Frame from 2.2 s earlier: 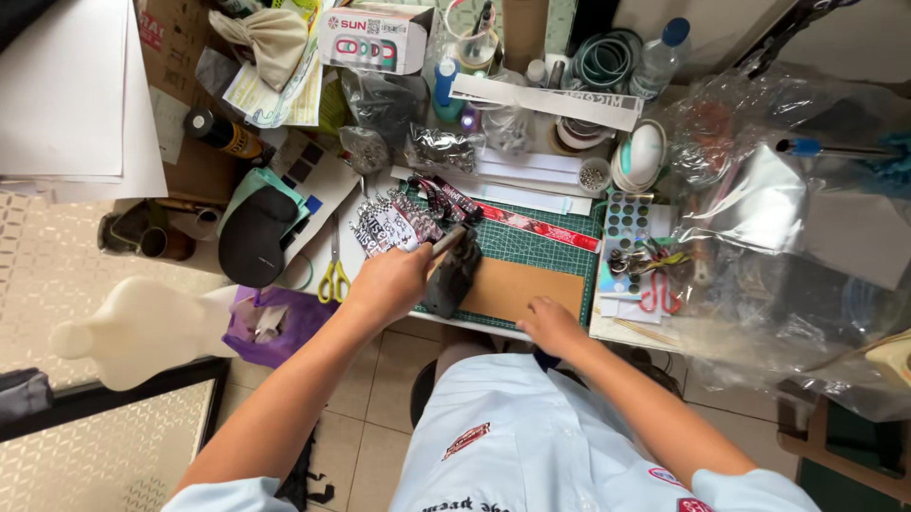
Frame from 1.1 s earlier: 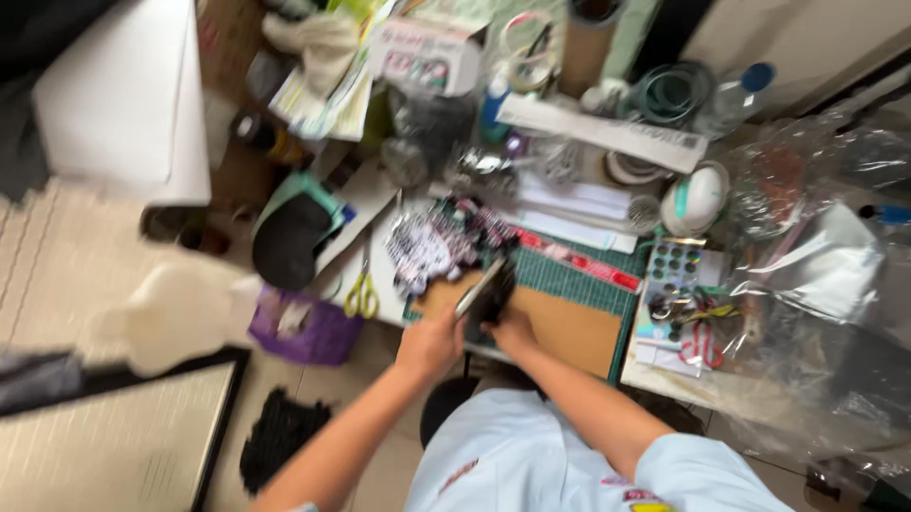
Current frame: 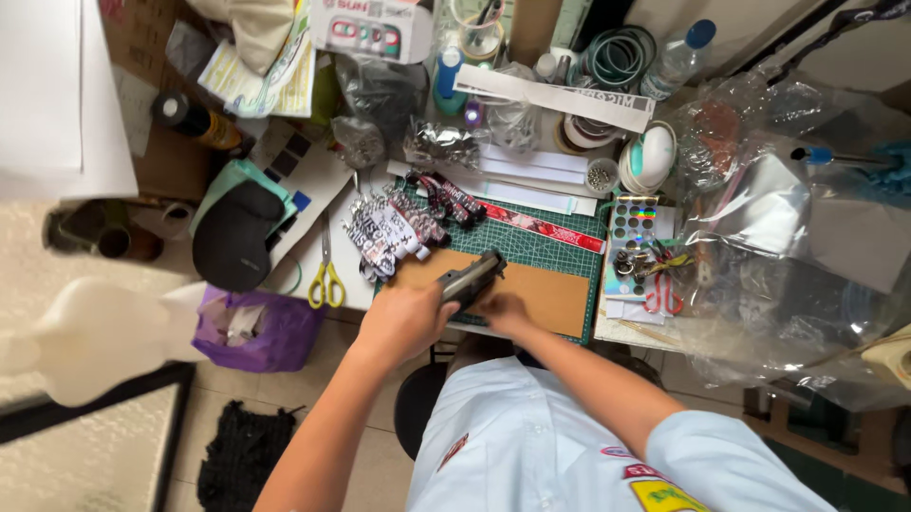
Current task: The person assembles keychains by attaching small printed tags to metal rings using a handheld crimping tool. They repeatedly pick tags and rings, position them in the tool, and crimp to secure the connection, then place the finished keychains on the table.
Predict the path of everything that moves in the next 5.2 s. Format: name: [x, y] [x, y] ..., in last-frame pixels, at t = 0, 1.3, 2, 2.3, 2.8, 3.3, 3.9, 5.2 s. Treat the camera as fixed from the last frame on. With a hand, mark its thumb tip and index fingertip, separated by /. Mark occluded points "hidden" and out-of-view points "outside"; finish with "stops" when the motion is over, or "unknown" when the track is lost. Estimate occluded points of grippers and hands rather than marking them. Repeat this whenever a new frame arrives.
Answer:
black chair with round seat: [423, 404] [433, 463] [388, 503] [388, 503] hidden hidden hidden hidden
small round dish of metal rivets: [602, 176] [602, 176] [602, 176] [602, 176] [602, 176] [602, 176] [602, 176] [524, 209]
left hand: [454, 307]/[432, 305] outside [377, 413]/[362, 404] [402, 249]/[394, 231] [447, 181]/[439, 170] [492, 217]/[489, 204] [397, 219]/[391, 197] [518, 231]/[555, 173]
right hand: [470, 300]/[479, 307] [548, 317]/[550, 315] [559, 305]/[563, 298] [551, 279]/[559, 267] [617, 361]/[625, 355] [573, 290]/[577, 289] [600, 196]/[602, 200] [536, 302]/[572, 265]

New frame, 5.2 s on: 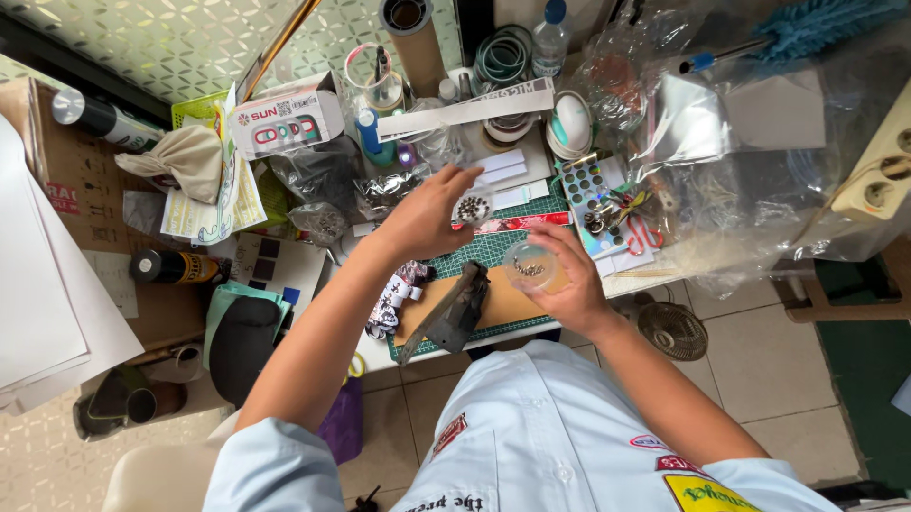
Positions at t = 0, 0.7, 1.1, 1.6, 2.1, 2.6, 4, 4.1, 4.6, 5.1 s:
small round dish of metal rivets: [473, 209] [502, 221] [501, 214] [500, 206] stops
small clear round plastic container: [532, 267] [529, 211] stops
dark printed strap keychain with metal clasp: hidden hidden hidden hidden [388, 227] [505, 229] [611, 227] [614, 236] [617, 252] [615, 245]
left hand: [473, 230]/[481, 167] [491, 232]/[502, 198] [489, 225]/[494, 188] [386, 230]/[381, 239] [392, 215]/[394, 217] [489, 270]/[493, 238] [536, 200]/[536, 205] [536, 201]/[537, 207] [537, 210]/[537, 215] [552, 221]/[546, 219]
right hand: [519, 285]/[532, 238] [523, 225]/[532, 183] [522, 231]/[548, 187] [558, 273]/[566, 256] [579, 285]/[587, 269] [528, 245]/[526, 230] [623, 215]/[617, 207] [627, 221]/[620, 213] [632, 240]/[626, 233] [632, 232]/[625, 226]

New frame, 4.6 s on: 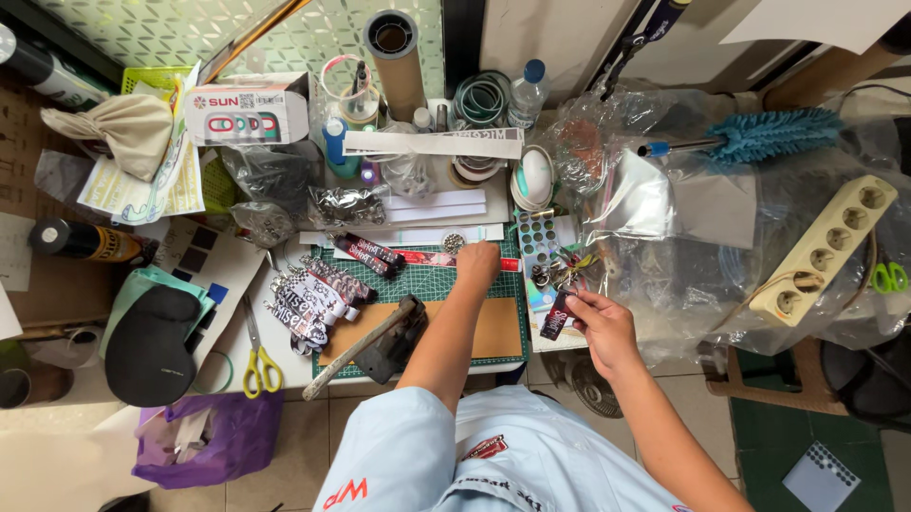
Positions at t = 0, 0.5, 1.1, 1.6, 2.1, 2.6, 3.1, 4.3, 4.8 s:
dark printed strap keychain with metal clasp: [558, 310] [557, 303] [531, 304] [530, 307] [526, 308] [523, 318] [522, 322] [552, 392] [553, 400]
left hand: [492, 252]/[491, 257] [503, 266]/[499, 263] [522, 305]/[530, 292] [521, 304]/[521, 294] [523, 298]/[525, 295] [518, 308]/[515, 303] [517, 310]/[513, 307] [546, 406]/[558, 405] [533, 410]/[553, 406]
right hand: [574, 302]/[570, 293] [575, 294]/[570, 286] [547, 298]/[544, 282] [542, 300]/[540, 287] [538, 304]/[537, 291] [530, 312]/[530, 299] [530, 317]/[529, 305] [578, 398]/[575, 402] [572, 409]/[576, 410]

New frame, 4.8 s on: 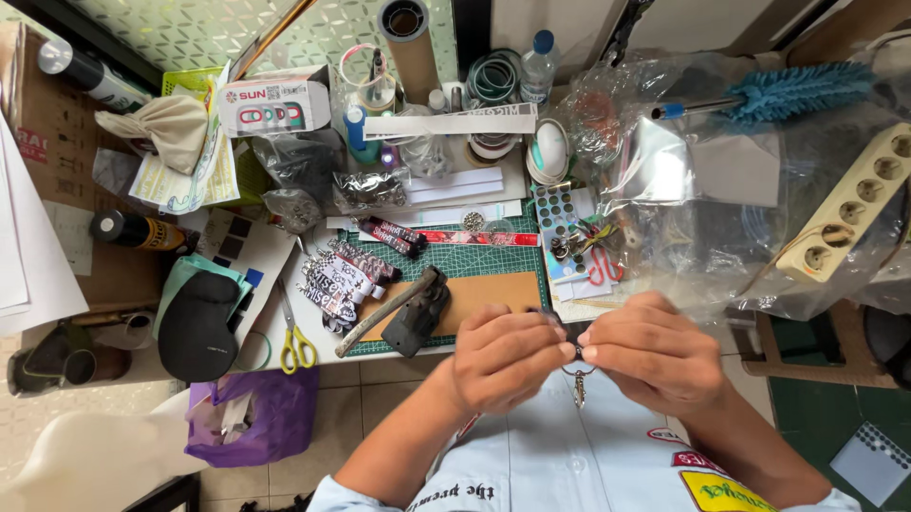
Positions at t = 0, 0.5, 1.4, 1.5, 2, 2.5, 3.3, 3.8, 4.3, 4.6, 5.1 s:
dark printed strap keychain with metal clasp: [568, 341] [575, 361] [561, 296] [560, 299] [557, 267] [574, 275] [571, 273] [571, 268] [542, 243] [551, 238] [574, 238]
left hand: [548, 352]/[566, 344] [555, 364]/[571, 361] [551, 288]/[559, 279] [554, 288]/[560, 286] [553, 269]/[552, 264] [510, 268]/[513, 260] [473, 216]/[474, 223] [464, 215]/[462, 204] [503, 226]/[504, 216] [544, 256]/[548, 242] [568, 264]/[578, 249]
right hand: [588, 353]/[590, 348] [601, 370]/[598, 366] [580, 292]/[576, 284] [578, 290]/[573, 283] [573, 266]/[564, 264] [584, 281]/[577, 274] [598, 276]/[591, 278] [594, 269]/[587, 273] [559, 247]/[553, 245] [563, 251]/[556, 244] [588, 250]/[579, 248]

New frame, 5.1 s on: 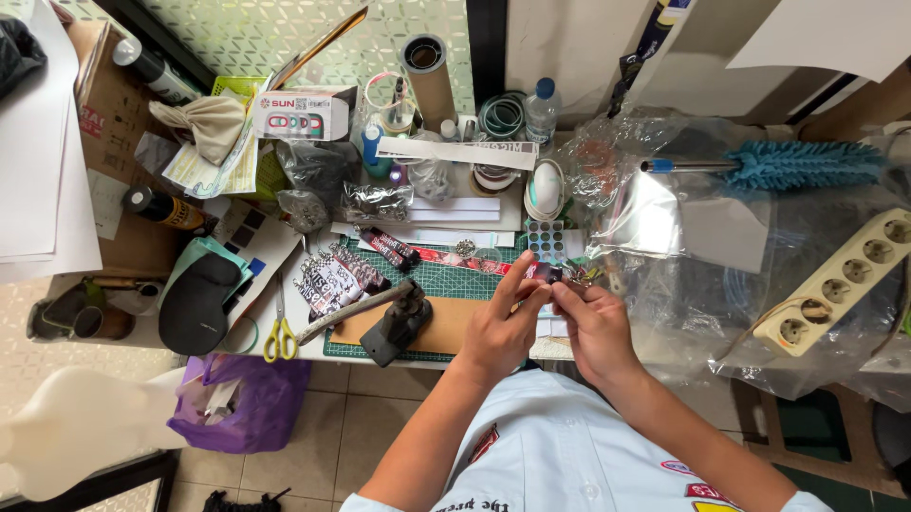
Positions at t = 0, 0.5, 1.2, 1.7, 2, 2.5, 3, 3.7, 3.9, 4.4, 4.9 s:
dark printed strap keychain with metal clasp: [548, 274] [551, 275] [538, 294] [521, 306] [473, 326] [446, 317] [437, 295] [415, 319] [414, 319] [411, 315] [415, 322]
left hand: [535, 298]/[545, 284] [541, 297]/[540, 287] [527, 318]/[526, 311] [508, 320]/[504, 312] [474, 335]/[482, 318] [436, 334]/[454, 297] [435, 297]/[440, 290] [401, 310]/[411, 308] [402, 307]/[411, 310] [410, 302]/[416, 309] [357, 340]/[351, 299]
right hand: [563, 289]/[555, 286] [562, 296]/[555, 286] [539, 321]/[539, 310] [517, 329]/[517, 320] [505, 343]/[496, 336] [464, 336]/[467, 315] [444, 294]/[447, 287] [415, 320]/[416, 315] stops

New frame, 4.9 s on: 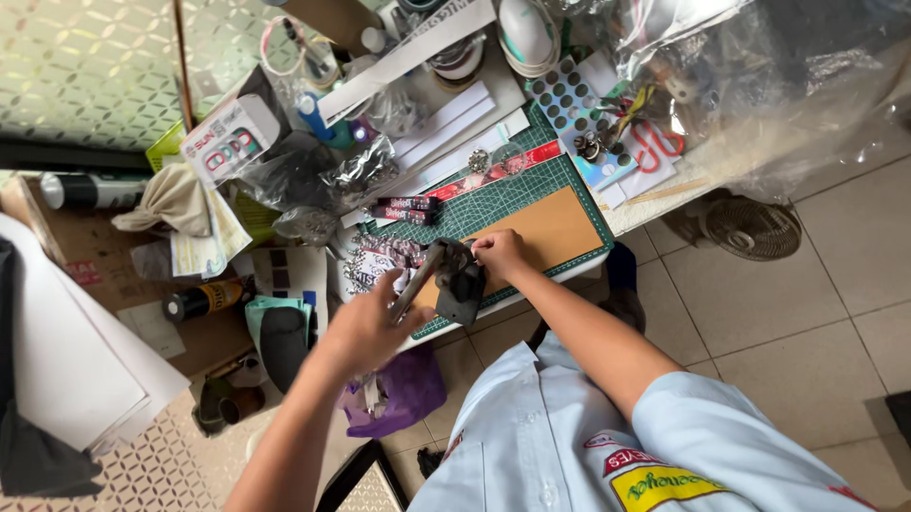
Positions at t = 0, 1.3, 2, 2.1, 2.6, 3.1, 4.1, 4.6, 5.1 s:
black hand press with metal lever: [454, 280] [453, 282] [460, 282] [465, 281] [477, 287] [459, 264] stops
dark printed strap keychain with metal clasp: [474, 252] hidden [427, 259] [428, 258] [440, 261] [492, 237] [596, 288] [607, 241] [541, 236]
left hand: [420, 315]/[393, 277] [412, 330]/[412, 288] [431, 318]/[421, 303] [434, 317]/[424, 306] [452, 322]/[443, 306] [430, 300]/[428, 290] [602, 247]/[616, 236] [605, 242]/[611, 237] [522, 288]/[517, 270]
right hand: [467, 244]/[466, 245] [463, 246]/[463, 248] [476, 270]/[472, 250] [476, 265]/[475, 253] [482, 265]/[473, 251] [480, 248]/[483, 231] [626, 193]/[630, 203] [610, 197]/[611, 204] [581, 157]/[571, 166]

